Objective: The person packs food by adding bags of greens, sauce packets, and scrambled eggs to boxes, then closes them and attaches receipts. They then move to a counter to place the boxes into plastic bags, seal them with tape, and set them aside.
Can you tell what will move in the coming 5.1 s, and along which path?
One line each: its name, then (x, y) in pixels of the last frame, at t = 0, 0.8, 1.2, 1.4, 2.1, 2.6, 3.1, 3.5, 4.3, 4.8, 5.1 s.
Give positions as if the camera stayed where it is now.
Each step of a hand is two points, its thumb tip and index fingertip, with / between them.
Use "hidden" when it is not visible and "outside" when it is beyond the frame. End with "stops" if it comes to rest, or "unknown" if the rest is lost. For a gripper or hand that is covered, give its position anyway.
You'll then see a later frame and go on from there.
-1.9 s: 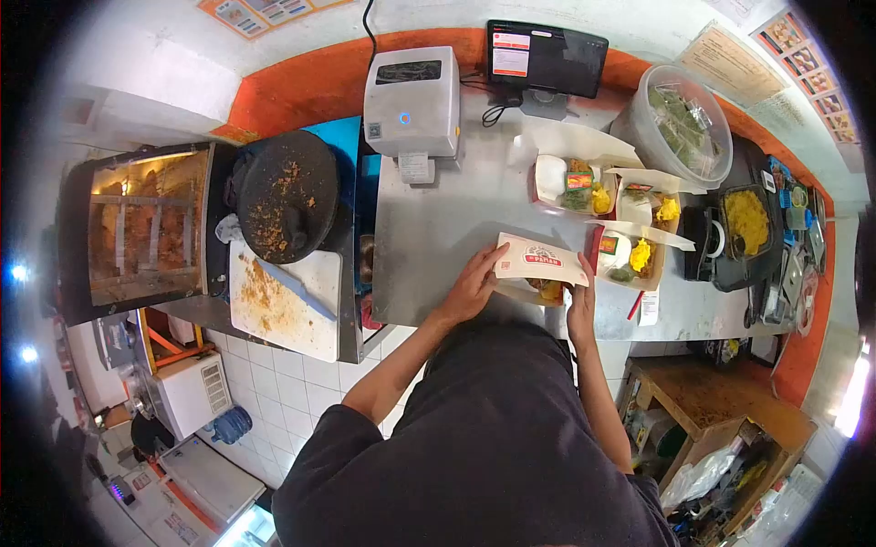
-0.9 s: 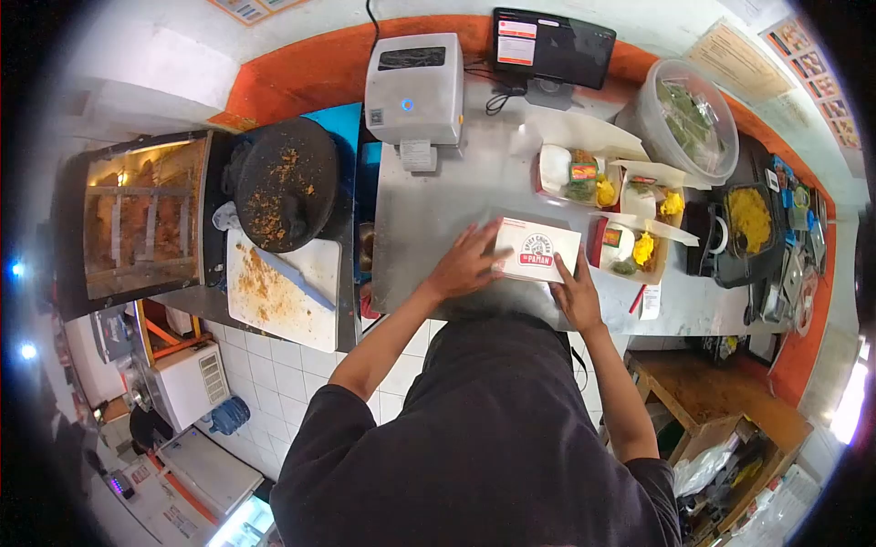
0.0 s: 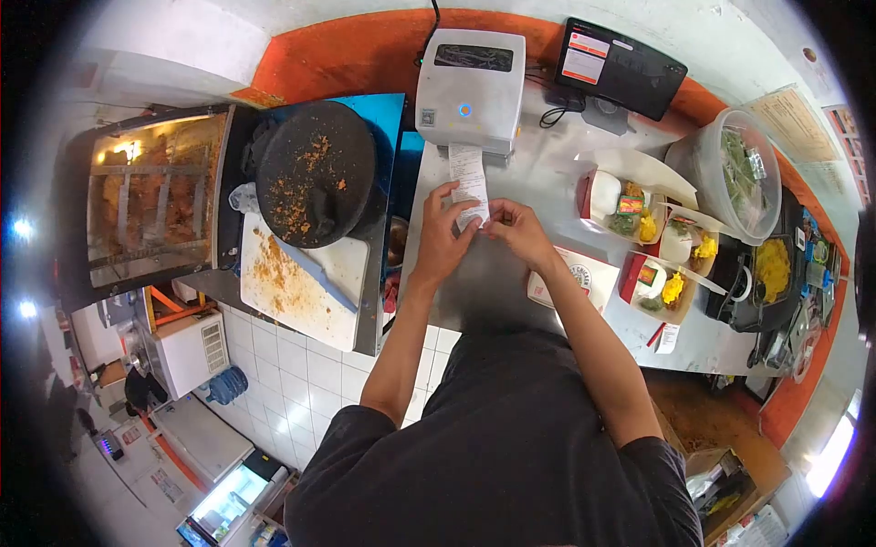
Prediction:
large white and red meal box: (578, 283) (578, 283) (578, 283) (578, 283) (573, 270) (567, 279) stops
large white and red meal box: (621, 206) (621, 206) (621, 206) (621, 206) (621, 206) (621, 206) (579, 204) (572, 206) (569, 197) (562, 200) (562, 196)
white printed label strip: (468, 185) (464, 179) (460, 182) (465, 161) stops
small white sticker label: (474, 219) (465, 209) (465, 224) (550, 292) (566, 297) hidden hidden hidden hidden hidden hidden
left hand: (478, 223)/(475, 206) (475, 214)/(466, 203) (464, 238)/(460, 231) (535, 296)/(544, 281) (563, 299)/(574, 276) (584, 271)/(578, 243) (541, 205)/(527, 188) (548, 221)/(555, 197) (547, 215)/(540, 168) (531, 221)/(543, 184) (531, 214)/(541, 182)
right hand: (486, 225)/(481, 213) (482, 212)/(476, 212) (493, 237)/(493, 214) (540, 292)/(543, 274) (564, 296)/(564, 300) (566, 307)/(568, 315) (646, 197)/(660, 177) (584, 246)/(607, 200) (592, 222)/(614, 188) (588, 240)/(593, 200) (588, 235)/(590, 197)

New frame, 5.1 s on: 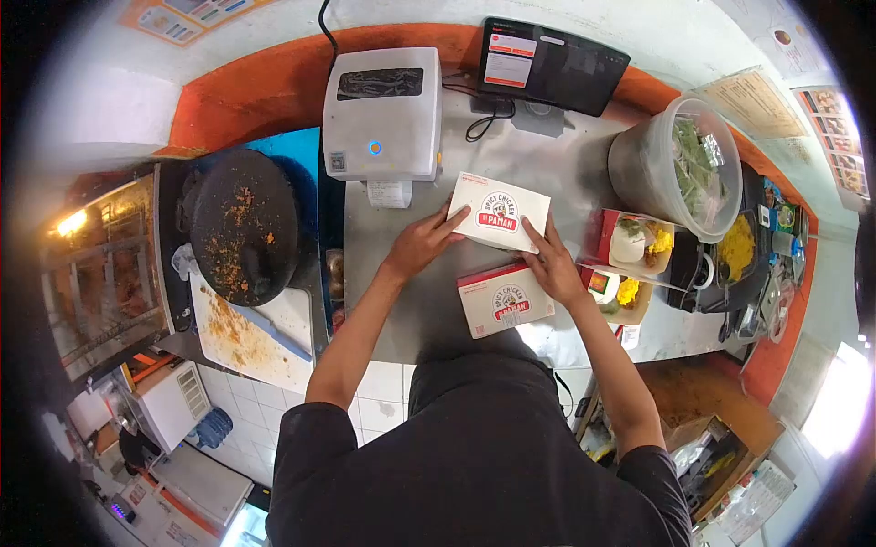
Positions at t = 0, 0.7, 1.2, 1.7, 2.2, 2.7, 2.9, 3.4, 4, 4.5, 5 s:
large white and red meal box: (498, 212) (512, 198) (518, 200) (520, 199) (517, 203) (518, 201) (520, 201) (523, 192) (515, 200) stops
white printed label strip: (389, 193) (389, 193) (389, 193) (389, 193) (389, 193) (389, 193) (389, 193) (389, 193) (389, 193) (386, 208) (387, 214)
left hand: (464, 244)/(470, 208) (468, 214)/(482, 183) (479, 222)/(509, 192) (487, 224)/(521, 193) (495, 241)/(516, 211) (489, 239)/(516, 214) (490, 237)/(521, 215) (520, 221)/(525, 203) (368, 222)/(328, 199) (389, 234)/(385, 219) (392, 251)/(390, 236)
right hand: (528, 256)/(525, 217) (544, 245)/(536, 212) (536, 245)/(540, 211) (552, 233)/(550, 207) (551, 232)/(551, 208) (541, 241)/(549, 209) (542, 238)/(548, 207) (549, 231)/(546, 207) (425, 225)/(423, 204) (404, 232)/(401, 223) (402, 250)/(399, 219)

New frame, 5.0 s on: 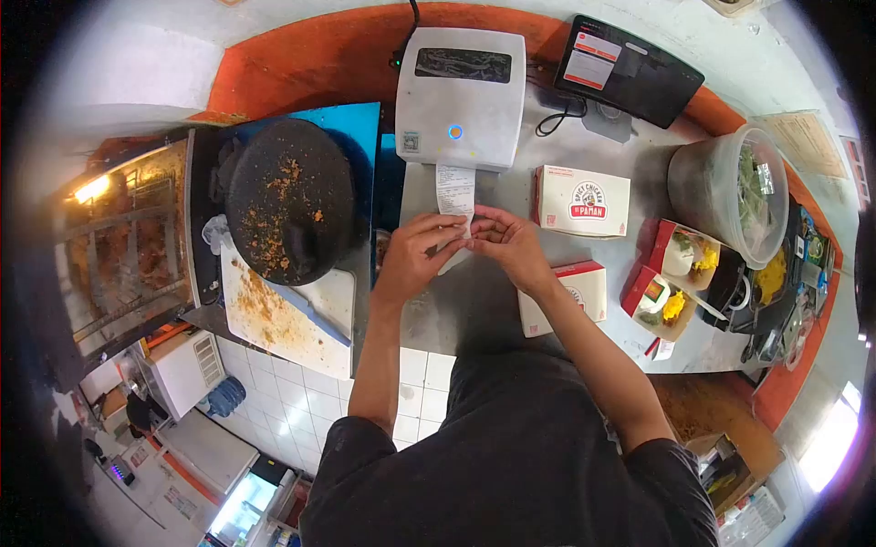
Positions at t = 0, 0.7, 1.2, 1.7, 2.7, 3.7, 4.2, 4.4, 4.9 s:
large white and red meal box: (583, 202) (583, 202) (583, 202) (590, 194) (587, 191) (562, 321) stops
small white and red meal box: (660, 304) (660, 304) (660, 304) (660, 304) (660, 304) (659, 309) (674, 320) (671, 318) (667, 324)
white printed label strip: (454, 202) (453, 199) (463, 184) stops
small white sticker label: (453, 232) (453, 237) (581, 259) (596, 233) hidden hidden hidden hidden hidden
left hand: (464, 244)/(464, 228) (453, 238)/(453, 232) (562, 282)/(572, 268) (589, 221)/(597, 205) (578, 229)/(584, 183) (639, 338)/(649, 313) (659, 328)/(666, 305) (655, 328)/(660, 302) (641, 357)/(656, 314)
right hand: (473, 244)/(470, 209) (467, 246)/(471, 212) (583, 274)/(568, 271) (600, 227)/(587, 238) (610, 274)/(611, 271) (659, 352)/(681, 328) (692, 342)/(705, 321) (690, 342)/(703, 321) (668, 362)/(692, 329)

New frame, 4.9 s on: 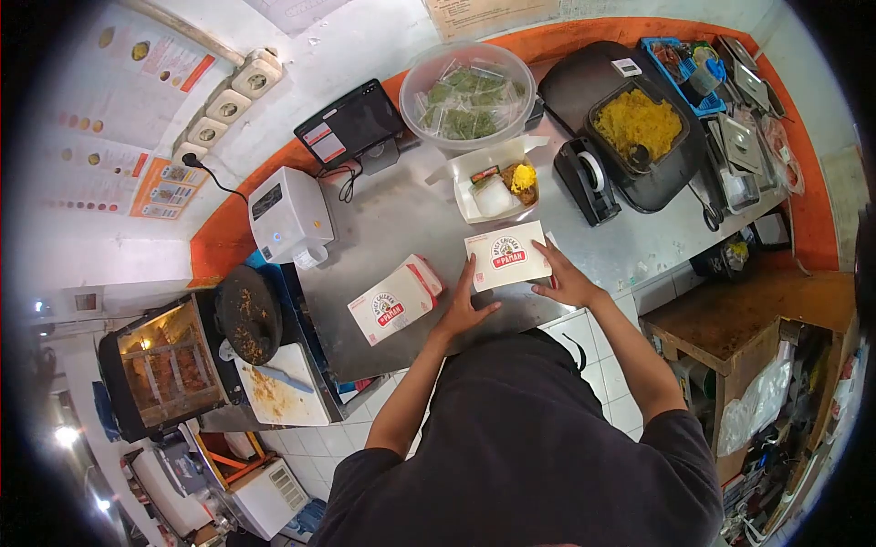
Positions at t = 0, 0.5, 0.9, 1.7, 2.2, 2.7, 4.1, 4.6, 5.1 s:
small white sticker label: hidden hidden hidden hidden (298, 274) (298, 273) (520, 283) hidden hidden
left hand: (497, 300)/(472, 255) (485, 295)/(482, 264) (497, 285)/(500, 259) (308, 274)/(296, 269) (293, 277)/(289, 267) (287, 271)/(287, 267) (501, 281)/(503, 259) (476, 205)/(468, 173) (494, 208)/(472, 178)
right hand: (536, 288)/(535, 242) (542, 280)/(530, 250) (541, 280)/(529, 256) (322, 270)/(311, 248) (313, 275)/(313, 265) (310, 276)/(310, 266) (516, 286)/(519, 290) (531, 164)/(531, 131) (522, 194)/(529, 167)

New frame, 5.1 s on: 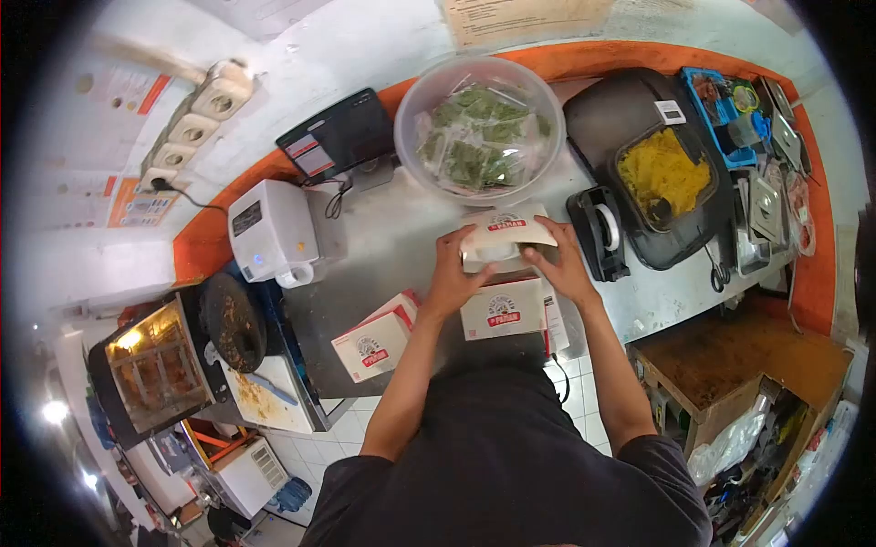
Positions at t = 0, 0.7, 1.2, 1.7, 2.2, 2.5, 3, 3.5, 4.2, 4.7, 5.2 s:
small white and red meal box: (508, 237) (497, 237) (499, 238) (502, 233) (479, 236) (470, 239) stops
small white sticker label: hidden hidden hidden hidden hidden hidden (292, 294) (290, 284) (286, 288) (450, 353) (507, 372)
left hand: (495, 268)/(474, 228) (474, 261)/(460, 223) (477, 277)/(481, 238) (474, 273)/(483, 236) (459, 274)/(455, 237) (302, 290)/(294, 288) (279, 299)/(271, 291) (279, 291)/(280, 287) (259, 303)/(255, 300) (427, 285)/(429, 256) (459, 278)/(456, 241)
right hand: (528, 256)/(540, 221) (531, 259)/(544, 224) (535, 275)/(527, 243) (532, 266)/(522, 240) (498, 269)/(485, 242) (365, 287)/(365, 271) (302, 288)/(304, 281) (301, 285)/(301, 283) (286, 291)/(296, 287) (447, 348)/(448, 344) (508, 377)/(502, 374)

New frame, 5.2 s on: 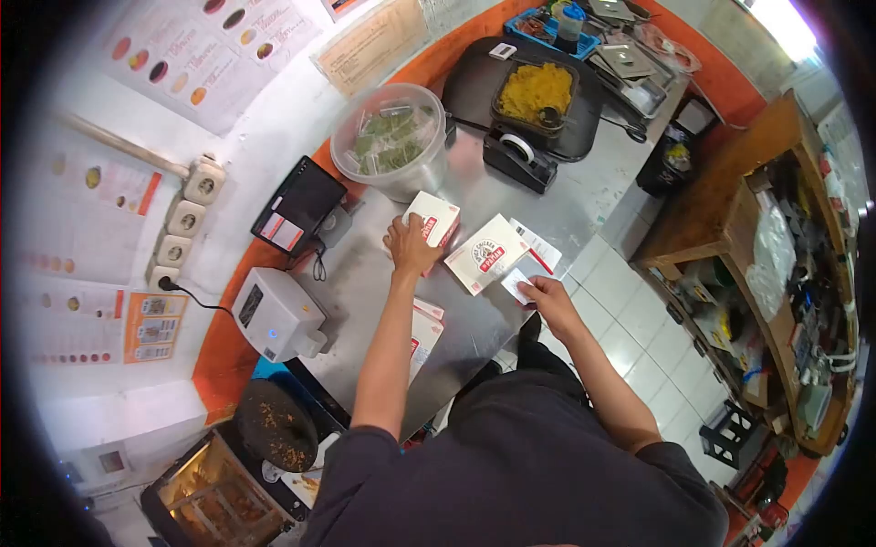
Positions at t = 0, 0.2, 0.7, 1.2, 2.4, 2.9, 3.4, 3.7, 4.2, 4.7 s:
large white and red meal box: (426, 315) (426, 315) (426, 315) (426, 315) (426, 315) (426, 315) (426, 315) (409, 323) (434, 268) (482, 266)
large white and red meal box: (418, 342) (418, 342) (418, 342) (418, 342) (418, 342) (418, 342) (418, 342) (411, 345) (438, 298) (468, 246)
small white and red meal box: (430, 224) (425, 229) (490, 258) (495, 245) (484, 252) (484, 252) (484, 252) (484, 252) hidden hidden
white paper receipt: (538, 246) (538, 246) (536, 244) (533, 242) (493, 259) (486, 257) (479, 253) (474, 259) hidden hidden
small white sticker label: hidden hidden hidden hidden (424, 354) (424, 354) (424, 354) (431, 351) (458, 322) hidden
small white sticker label: (517, 284) (480, 249) (504, 248) (507, 262) hidden hidden hidden hidden hidden hidden
left hand: (437, 249)/(418, 220) (450, 248)/(418, 232) (508, 269)/(472, 248) (498, 287)/(475, 231) (323, 261)/(291, 243) (319, 262)/(290, 243) (367, 379)/(357, 376) (376, 368)/(379, 362) (392, 321)/(403, 312) (422, 265)/(441, 251)
right hand: (520, 285)/(515, 291) (481, 247)/(478, 254) (512, 257)/(530, 262) (547, 244)/(548, 240) (498, 263)/(505, 269) (493, 263)/(498, 265) (491, 267)/(497, 246) (413, 319)/(425, 283) (430, 265)/(451, 253) (518, 208)/(498, 221)

